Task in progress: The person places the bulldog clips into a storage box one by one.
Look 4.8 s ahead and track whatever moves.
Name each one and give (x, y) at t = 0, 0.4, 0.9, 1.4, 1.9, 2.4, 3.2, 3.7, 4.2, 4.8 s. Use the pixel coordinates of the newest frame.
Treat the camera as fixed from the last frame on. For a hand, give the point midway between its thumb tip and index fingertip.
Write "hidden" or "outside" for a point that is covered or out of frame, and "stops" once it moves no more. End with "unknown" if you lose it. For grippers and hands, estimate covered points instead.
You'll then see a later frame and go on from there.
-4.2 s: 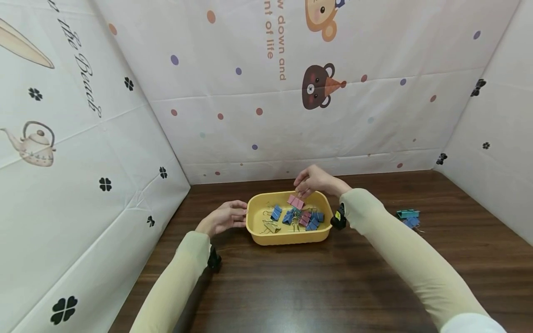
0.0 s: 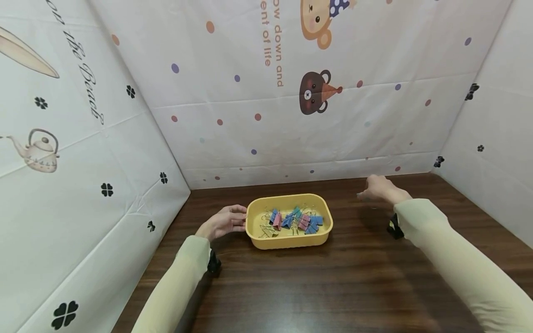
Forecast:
teal binder clip: hidden hidden (331, 192) (316, 194) (305, 196) (293, 213) stops
right hand: (367, 199) (354, 197) (338, 196) (321, 197) (308, 198) (314, 195) (374, 201) (396, 215) (403, 223) (406, 224)

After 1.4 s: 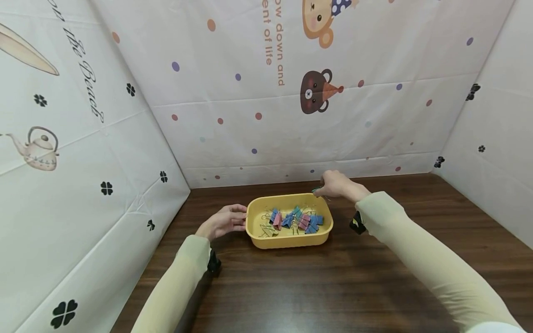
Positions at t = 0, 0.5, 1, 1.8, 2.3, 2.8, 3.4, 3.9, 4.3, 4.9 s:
teal binder clip: (316, 193) (305, 196) (294, 212) stops
blue binder clip: (406, 224) (406, 224) (406, 224) (406, 224) (406, 224) (407, 227) (408, 228) (402, 226) (388, 217) (354, 202)
right hand: (322, 197) (309, 198) (314, 194) (374, 201) (396, 215) (403, 223) (407, 224) (402, 224) (386, 217) (354, 201)

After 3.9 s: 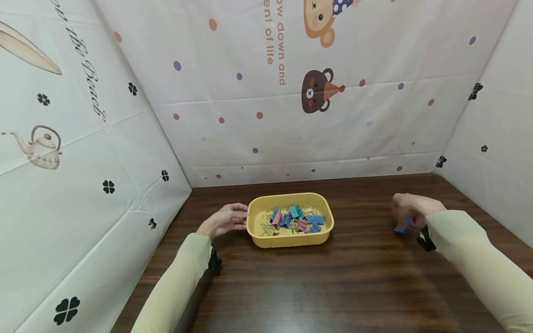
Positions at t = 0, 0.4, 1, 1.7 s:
blue binder clip: (403, 226) (388, 217) (355, 202) hidden
right hand: (403, 224) (387, 216) (355, 201) unknown

